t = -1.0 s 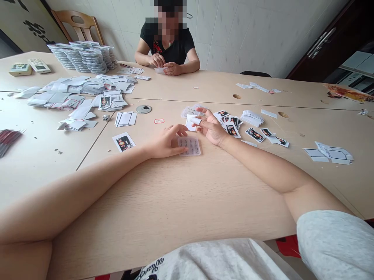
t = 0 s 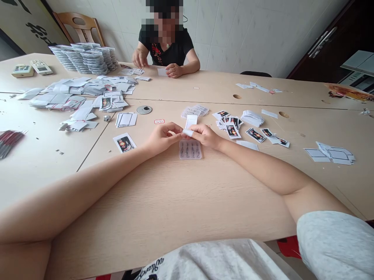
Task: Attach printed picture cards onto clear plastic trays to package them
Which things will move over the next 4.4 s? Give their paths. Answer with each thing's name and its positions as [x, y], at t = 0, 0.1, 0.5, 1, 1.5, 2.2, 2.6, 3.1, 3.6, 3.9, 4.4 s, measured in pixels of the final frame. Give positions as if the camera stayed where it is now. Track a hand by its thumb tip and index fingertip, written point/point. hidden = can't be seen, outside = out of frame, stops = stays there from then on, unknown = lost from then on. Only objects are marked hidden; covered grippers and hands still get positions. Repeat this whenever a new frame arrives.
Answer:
printed picture card: [188, 132] [187, 133] [187, 135] [186, 134] [185, 137] [185, 133] [184, 131] [185, 128] [194, 141] [196, 140] [197, 138]
left hand: [186, 135]/[184, 137] [186, 134]/[183, 137] [186, 133]/[182, 139] [183, 128]/[178, 141] [185, 138]/[179, 132] [186, 134]/[180, 132] [184, 131]/[179, 130] [184, 128]/[180, 129] [191, 140]/[188, 141] [189, 143]/[191, 138] [192, 157]/[192, 133]
right hand: [186, 133]/[188, 141] [186, 134]/[190, 142] [187, 136]/[191, 142] [185, 138]/[196, 142] [185, 146]/[188, 148] [185, 136]/[192, 140] [186, 131]/[188, 135] [189, 124]/[188, 128] [197, 140]/[206, 147] [202, 137]/[209, 144] [200, 136]/[206, 145]

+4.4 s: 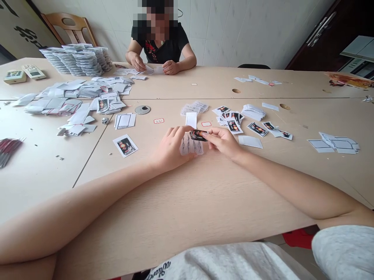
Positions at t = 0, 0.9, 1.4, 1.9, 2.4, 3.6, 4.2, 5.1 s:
clear plastic tray: [191, 145] [196, 144] [197, 142] [199, 133] [196, 141] [195, 143] [197, 144] [195, 147]
left hand: [194, 154]/[193, 131] [193, 140]/[189, 135] [188, 138]/[192, 137] [186, 137]/[190, 136] [189, 139]/[188, 138] [192, 136]/[185, 138] [194, 136]/[186, 141] [190, 137]/[184, 142]
right hand: [202, 133]/[208, 142] [201, 138]/[203, 143] [201, 134]/[200, 138] [202, 134]/[201, 129] [202, 138]/[204, 139] [204, 137]/[206, 143] stops

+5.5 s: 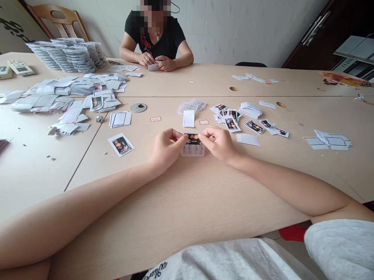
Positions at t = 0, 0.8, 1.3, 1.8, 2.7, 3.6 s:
left hand: [188, 136]/[182, 142] [188, 136]/[183, 142] [188, 136]/[183, 142] [188, 137]/[183, 142] [192, 135]/[191, 145] [188, 143]/[196, 133]
right hand: [200, 136]/[208, 144] [200, 135]/[207, 144] [200, 135]/[209, 143] [199, 137]/[210, 144] [198, 140]/[217, 147] [195, 140]/[191, 131]

